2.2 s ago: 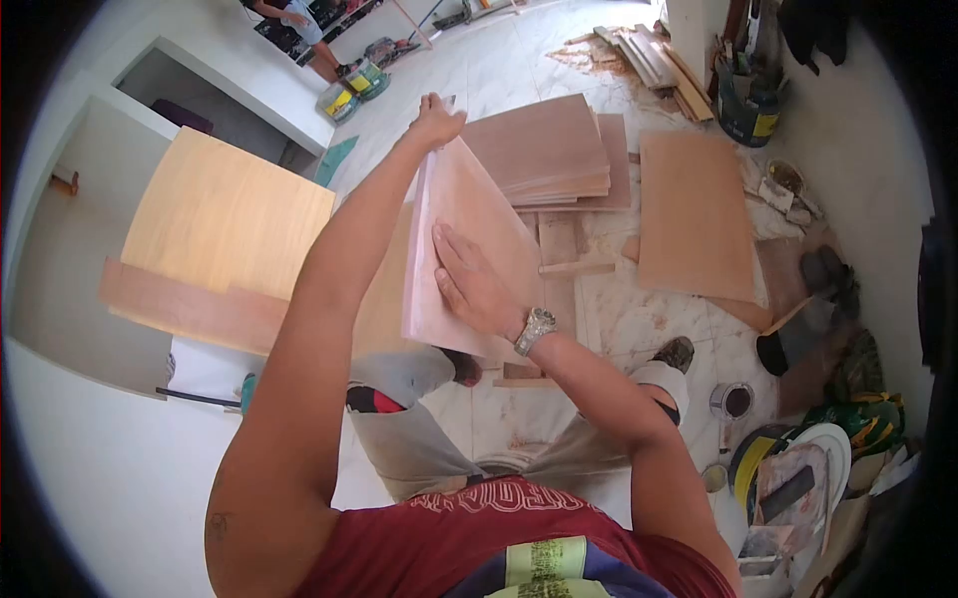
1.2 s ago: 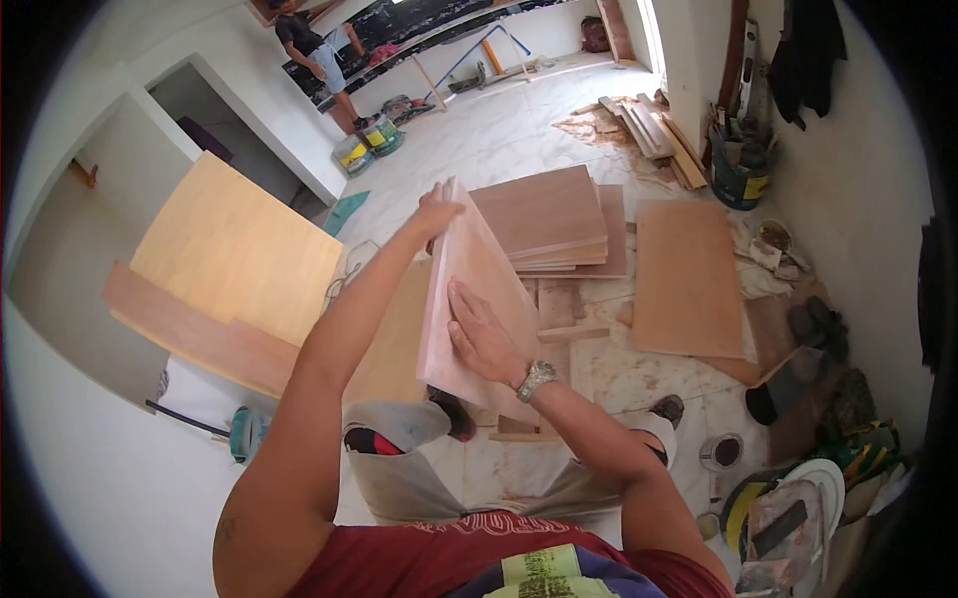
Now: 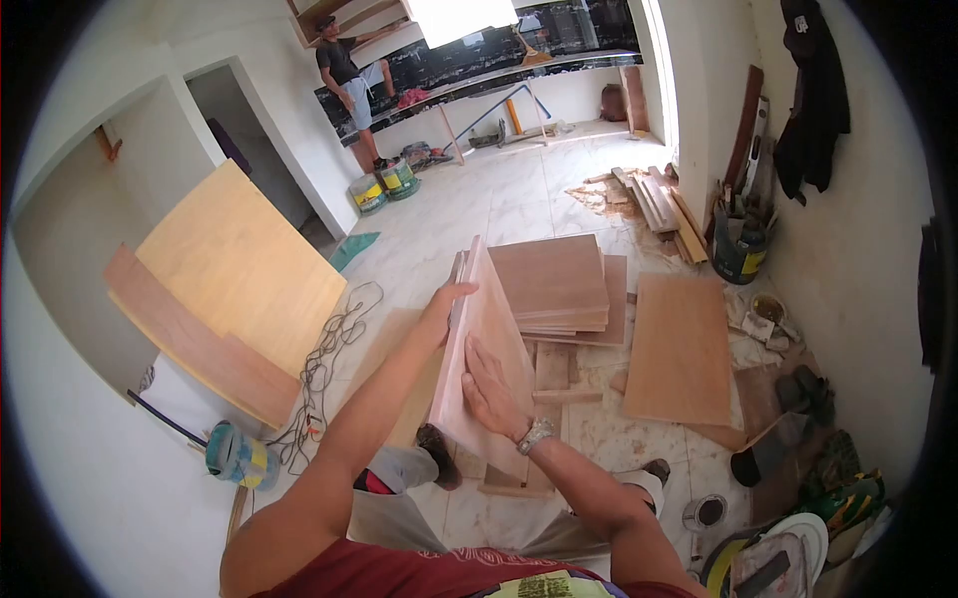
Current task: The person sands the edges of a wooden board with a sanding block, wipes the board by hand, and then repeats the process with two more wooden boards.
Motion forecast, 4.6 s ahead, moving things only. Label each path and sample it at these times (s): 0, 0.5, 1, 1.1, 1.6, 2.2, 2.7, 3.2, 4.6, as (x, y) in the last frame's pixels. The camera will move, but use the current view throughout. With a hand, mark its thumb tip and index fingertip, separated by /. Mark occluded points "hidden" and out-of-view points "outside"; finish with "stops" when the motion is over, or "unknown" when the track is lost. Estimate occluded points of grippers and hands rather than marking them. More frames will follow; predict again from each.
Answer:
sandpaper sanding block: (458, 275) (447, 321) (450, 323) (439, 358) (460, 267) (442, 342) (440, 341) (447, 343) (431, 375)
left hand: (472, 281)/(481, 280) (453, 327)/(469, 329) (461, 333)/(475, 335) (455, 371)/(470, 362) (472, 268)/(485, 278) (456, 366)/(464, 344) (457, 362)/(466, 345) (464, 355)/(472, 344) (428, 369)/(453, 362)
right hand: (468, 378)/(473, 342) (467, 377)/(472, 342) (467, 379)/(472, 344) (467, 378)/(473, 342) (464, 374)/(472, 338) (461, 373)/(481, 359) (474, 358)/(484, 336) (465, 368)/(479, 333) (459, 373)/(474, 332)

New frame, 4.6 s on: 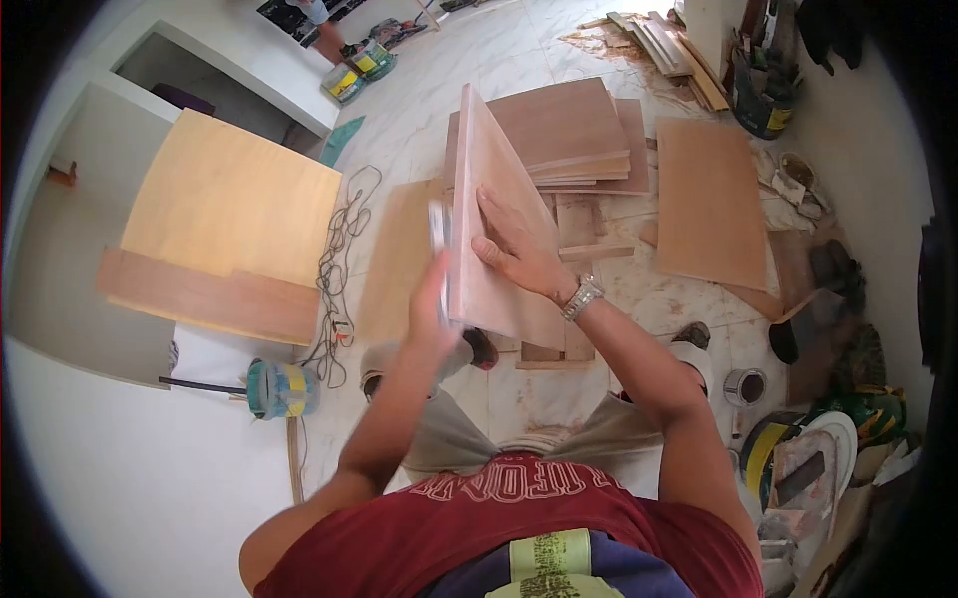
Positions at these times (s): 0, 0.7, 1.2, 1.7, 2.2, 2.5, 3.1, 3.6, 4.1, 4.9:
sandpaper sanding block: (440, 257) (446, 177) (460, 95) (444, 325) (456, 106) (447, 324) (454, 116) (447, 195) (444, 249) (463, 114)
left hand: (435, 251)/(465, 235) (442, 159)/(472, 158) (456, 71)/(482, 85) (426, 309)/(460, 290) (452, 82)/(481, 100) (430, 303)/(464, 288) (450, 91)/(482, 108) (444, 167)/(476, 166) (440, 223)/(474, 219) (493, 123)/(459, 94)

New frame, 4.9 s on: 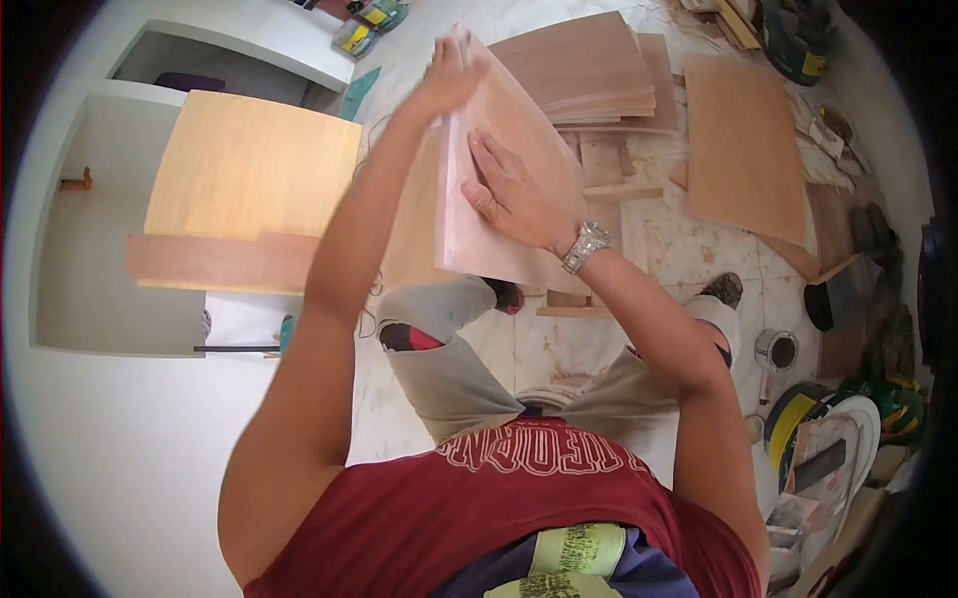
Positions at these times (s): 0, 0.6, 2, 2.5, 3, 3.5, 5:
sandpaper sanding block: (454, 54) (463, 223) (472, 71) (466, 117) (460, 36) (462, 28) (465, 26)
left hand: (486, 60)/(449, 35) (485, 250)/(440, 185) (489, 48)/(445, 24) (496, 117)/(440, 64) (477, 27)/(443, 13) (482, 40)/(453, 13) (472, 35)/(449, 14)

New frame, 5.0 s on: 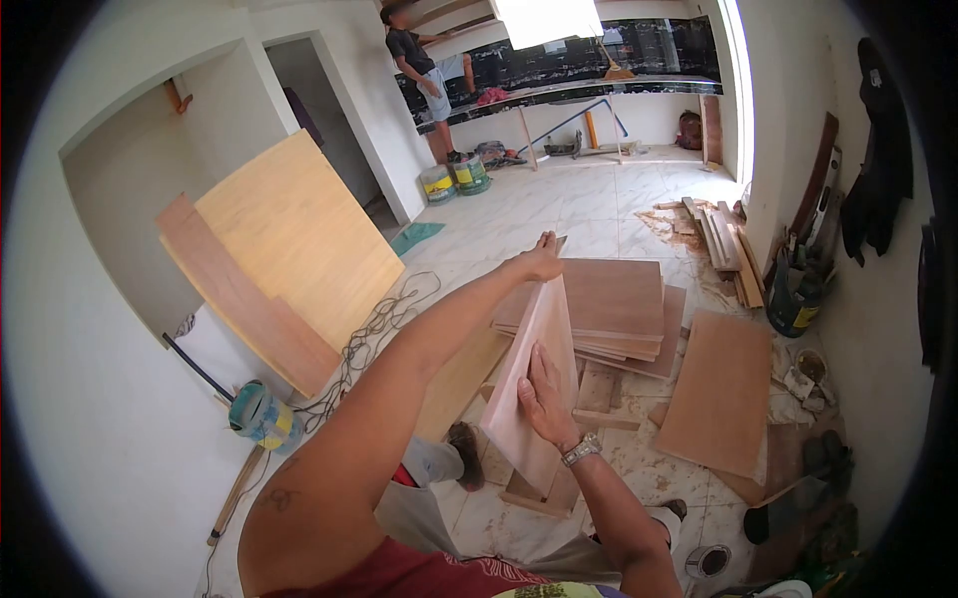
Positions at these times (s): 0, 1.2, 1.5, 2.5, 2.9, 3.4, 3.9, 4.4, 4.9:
sandpaper sanding block: (555, 248) (554, 249) (558, 239) (501, 365) (497, 356) (531, 277) (499, 362) (541, 258) (477, 424)
left hand: (558, 259)/(548, 232) (565, 262)/(552, 235) (568, 257)/(566, 247) (529, 343)/(532, 340) (498, 340)/(518, 339) (544, 251)/(554, 266) (504, 366)/(520, 365) (555, 236)/(558, 249) (484, 398)/(504, 396)

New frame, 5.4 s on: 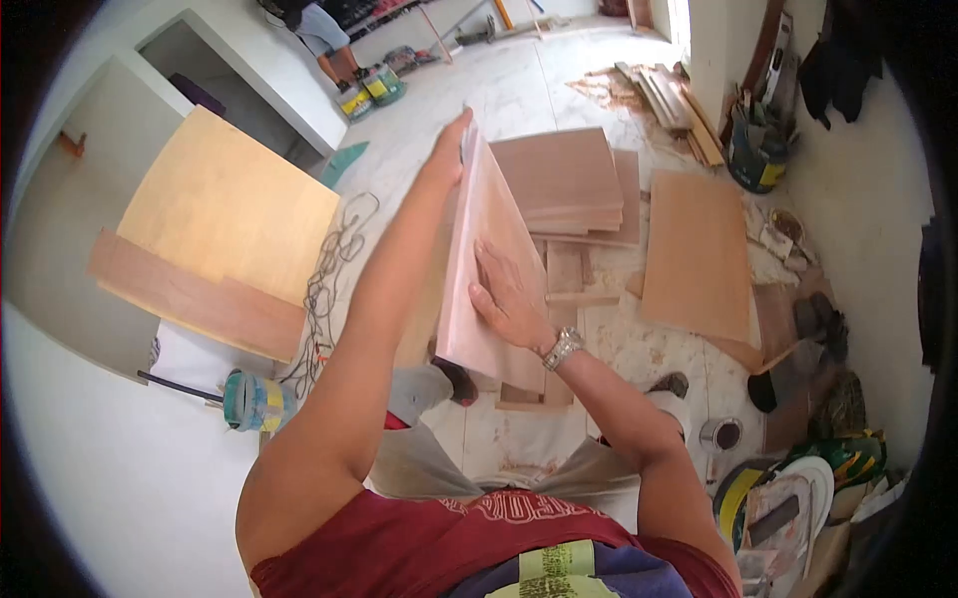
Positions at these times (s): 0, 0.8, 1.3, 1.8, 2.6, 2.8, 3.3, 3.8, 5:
sandpaper sanding block: (465, 144) (443, 258) (457, 166) (445, 253) (438, 318) (457, 183) (441, 293) (465, 137) (473, 163)
left hand: (469, 111)/(485, 127) (445, 266)/(467, 259) (461, 137)/(480, 149) (447, 238)/(473, 233) (431, 302)/(459, 289) (459, 160)/(482, 165) (431, 270)/(458, 270) (469, 115)/(488, 128) (502, 182)/(461, 151)

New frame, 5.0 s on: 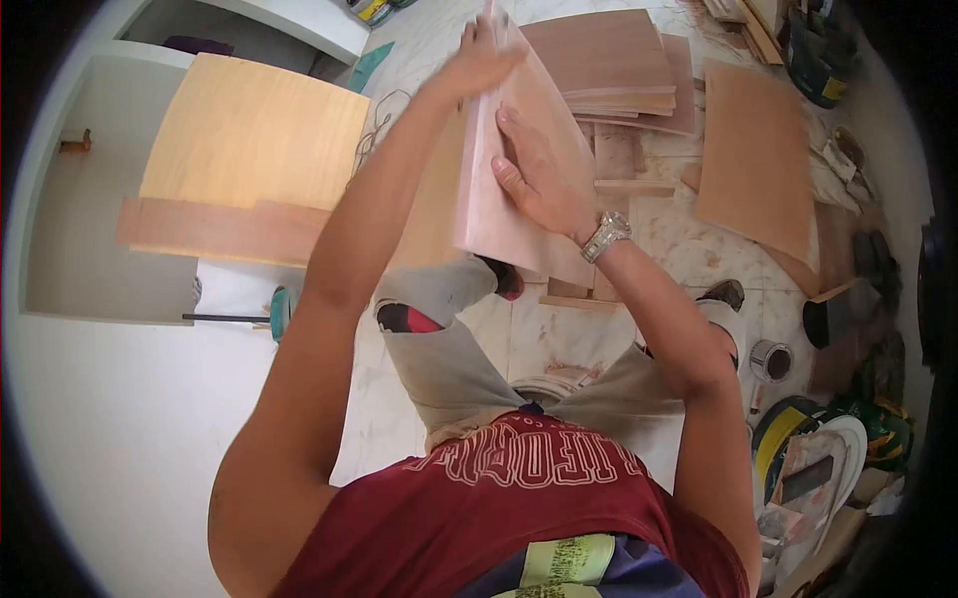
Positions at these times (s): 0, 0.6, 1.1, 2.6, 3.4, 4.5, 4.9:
sandpaper sanding block: (489, 33) (490, 27) (464, 232) outside (490, 15) (415, 305) (479, 356)
left hand: (525, 49)/(475, 22) (526, 5)/outside (487, 232)/(441, 171) outside (512, 4)/outside (439, 328)/(403, 265) (446, 369)/(463, 366)
right hand: (499, 166)/(505, 117) (502, 164)/(509, 116) (499, 163)/(502, 114) (500, 163)/(506, 114) (501, 165)/(506, 116) (529, 257)/(538, 228) (499, 390)/(502, 376)

